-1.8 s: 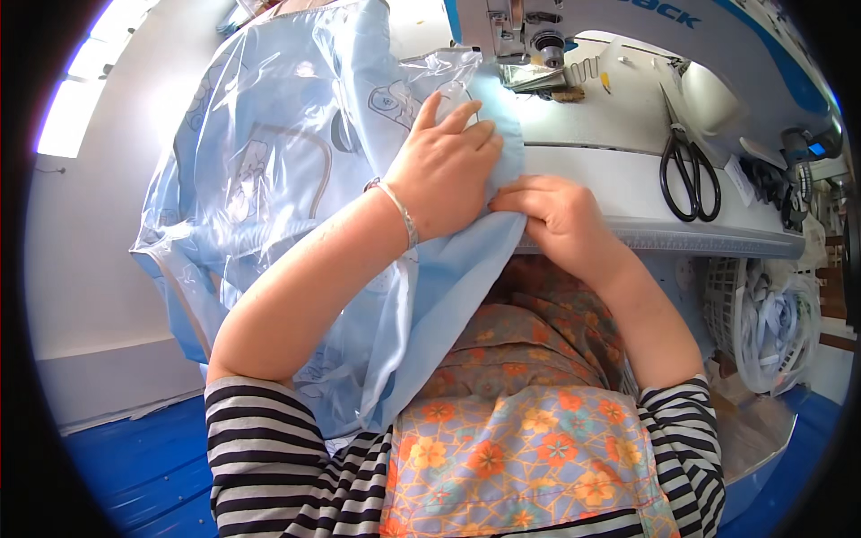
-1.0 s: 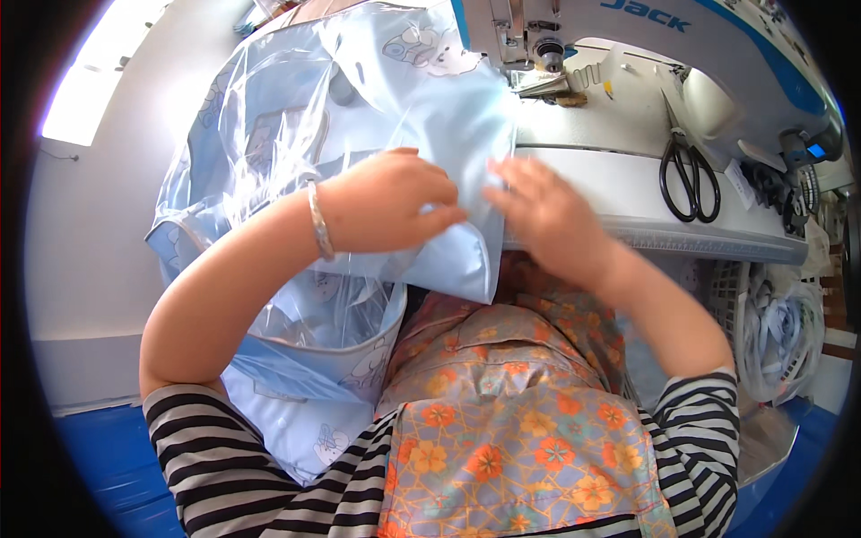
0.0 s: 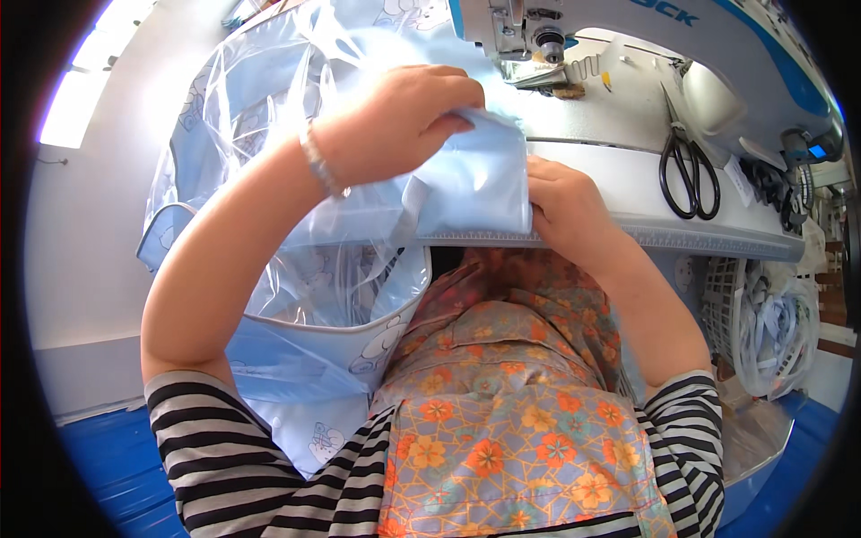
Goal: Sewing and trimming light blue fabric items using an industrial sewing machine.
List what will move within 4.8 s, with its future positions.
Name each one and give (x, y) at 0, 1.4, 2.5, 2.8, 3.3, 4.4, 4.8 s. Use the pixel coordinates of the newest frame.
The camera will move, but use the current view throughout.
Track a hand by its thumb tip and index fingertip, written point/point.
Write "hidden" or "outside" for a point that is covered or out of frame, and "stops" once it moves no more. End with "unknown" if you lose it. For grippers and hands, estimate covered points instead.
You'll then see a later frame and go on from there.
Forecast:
light blue cartoon-print fabric cover with clear plastic: (336, 148) (313, 149) (302, 150) (311, 138) (319, 133) (347, 236) (342, 235)
left hand: (457, 133)/(473, 120) (446, 174)/(460, 152) (436, 151)/(453, 134) (489, 137)/(492, 138) (365, 184)/(354, 177) (276, 255)/(280, 250) (493, 205)/(501, 160)
right hand: (522, 202)/(499, 185) (520, 173)/(487, 129) (499, 143)/(485, 109) (511, 129)/(506, 113) (520, 111)/(519, 104) (480, 359)/(462, 351) (490, 339)/(475, 328)

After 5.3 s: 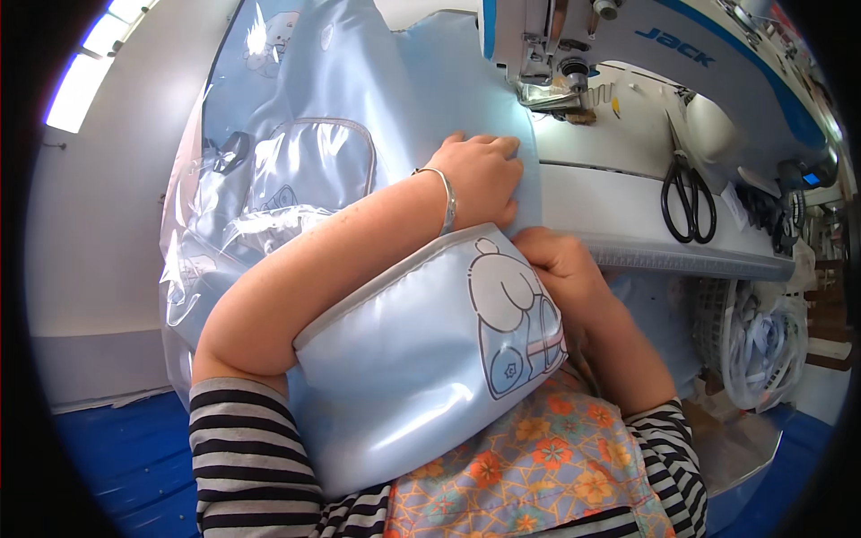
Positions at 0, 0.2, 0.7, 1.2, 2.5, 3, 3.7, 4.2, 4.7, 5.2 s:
light blue cartoon-print fabric cover with clear plastic: (363, 215) (359, 212) (342, 168) (349, 174) (343, 233) (343, 233) (343, 233) (344, 228) (346, 228) (349, 214)
short dark strap with buckle: hidden hidden hidden (778, 218) (546, 162) (554, 149) (524, 140) (529, 109) (476, 101) hidden
left hand: (506, 205)/(513, 166) (507, 173)/(510, 143) (477, 147)/(487, 121) (524, 158)/(550, 141) (534, 153)/(553, 142) (544, 156)/(542, 151) (513, 142)/(521, 132) (511, 134)/(524, 123) stops
right hand: (508, 273)/(500, 267) (507, 236)/(498, 231) (758, 227)/(760, 221) (790, 211)/(787, 207) (537, 201)/(539, 179) (574, 145)/(563, 145) (549, 135)/(545, 132) (535, 114)/(543, 120) (548, 128)/(529, 109) (588, 89)/(588, 86)

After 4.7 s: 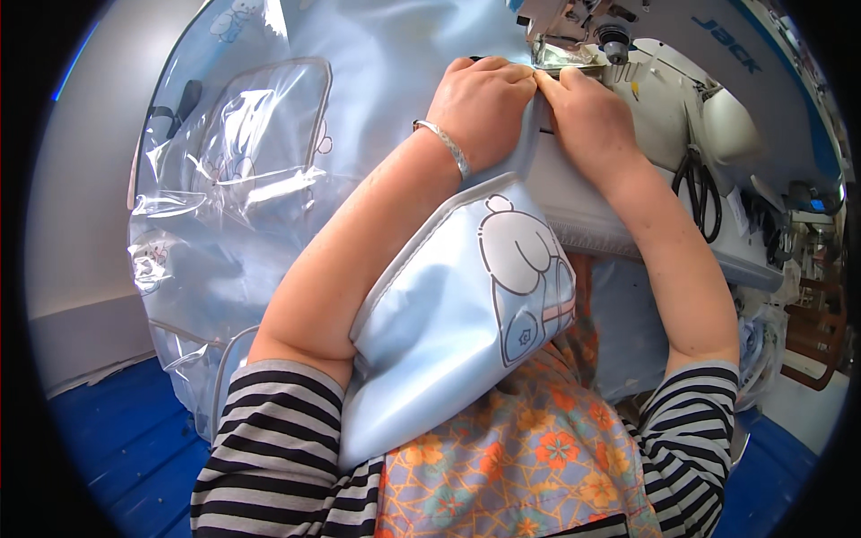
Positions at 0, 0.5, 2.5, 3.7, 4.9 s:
light blue cartoon-print fabric cover with clear plastic: (323, 195) (327, 178) (328, 156) (318, 185) (299, 219)
short dark strap with buckle: (480, 59) hidden (545, 40) (545, 40) hidden
left hand: (514, 100)/(526, 92) (513, 93)/(522, 91) outside (506, 95)/(517, 68) (161, 49)/(191, 22)
right hand: (555, 95)/(536, 73) (605, 61)/(605, 58) (454, 329)/(431, 320) (482, 309)/(461, 296) (530, 137)/(507, 115)

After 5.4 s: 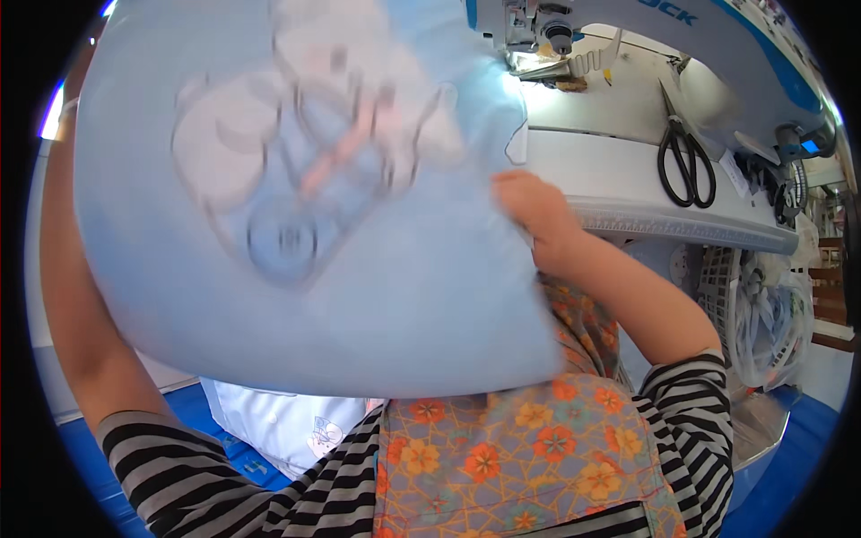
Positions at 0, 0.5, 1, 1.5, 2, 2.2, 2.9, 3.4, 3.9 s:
light blue cartoon-print fabric cover with clear plastic: (316, 202) (437, 298) (367, 227) (365, 193) (371, 169) (365, 156) (352, 127) (348, 119) (345, 115)
right hand: (491, 226)/(465, 206) (501, 215)/(478, 201) (511, 204)/(488, 193) (527, 140)/(505, 126) (542, 113)/(515, 101) (544, 112)/(515, 97) (541, 128)/(514, 100) (528, 136)/(507, 89) (540, 137)/(516, 119)

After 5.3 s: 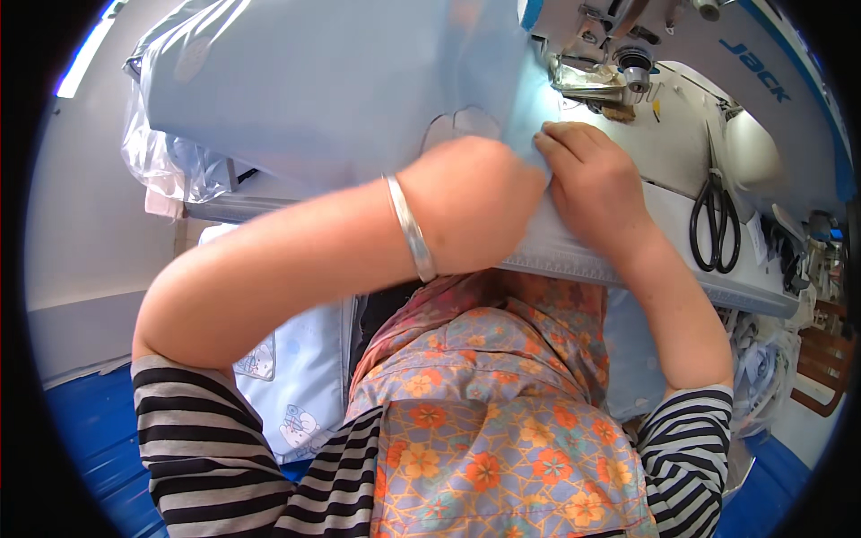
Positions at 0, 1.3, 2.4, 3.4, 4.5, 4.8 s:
light blue cartoon-print fabric cover with clear plastic: (336, 101) (337, 142) (320, 165) (306, 146) (177, 131) (267, 184)
light blue curved panel with gray trim: hidden hidden hidden (640, 328) (328, 254) (301, 208)
left hand: (504, 213)/(511, 189) (351, 133)/(327, 126) (505, 285)/(485, 250) (413, 298)/(404, 239) (362, 387)/(374, 366) (408, 494)/(407, 476)
right hand: (563, 163)/(544, 137) (480, 336)/(464, 327) (515, 325)/(501, 304) (613, 342)/(615, 332) (462, 245)/(457, 186) (414, 231)/(405, 179)

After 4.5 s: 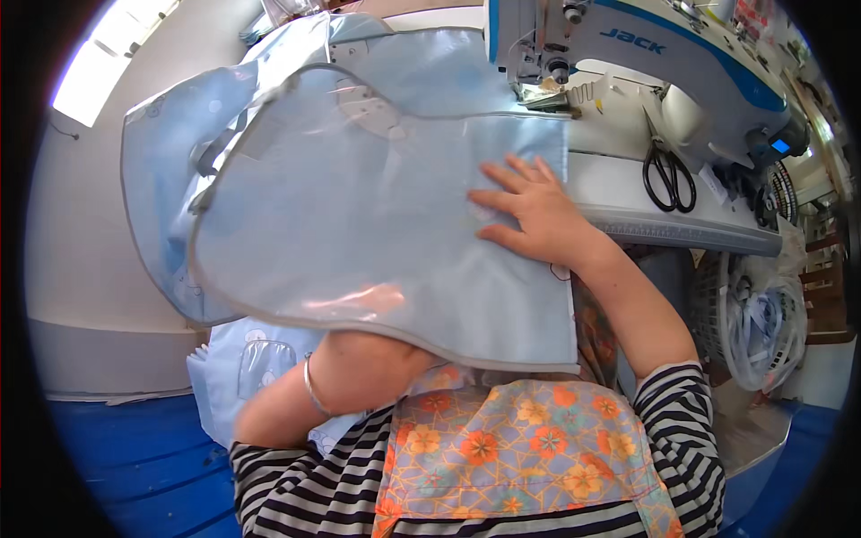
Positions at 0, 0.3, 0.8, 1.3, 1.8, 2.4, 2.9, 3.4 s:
light blue cartoon-print fabric cover with clear plastic: (269, 134) (344, 180) (280, 201) (280, 201) (363, 349) (363, 373) (323, 270) (319, 191)
light blue curved panel with gray trim: (390, 229) (359, 209) (413, 229) (404, 238) (368, 225) (387, 220) (395, 231) (393, 199)
left hand: (416, 330)/(428, 305) (461, 427)/(458, 407) (485, 150)/(495, 133) (517, 247)/(484, 226) (423, 457)/(447, 436) (431, 510)/(430, 506) (492, 138)/(502, 130) (503, 141)/(516, 121)
right hand: (483, 227)/(476, 188) (445, 225)/(435, 190) (462, 213)/(453, 189) (517, 163)/(515, 131) (517, 143)/(516, 115) (516, 138)/(516, 110) (511, 155)/(513, 125) (555, 246)/(532, 214)

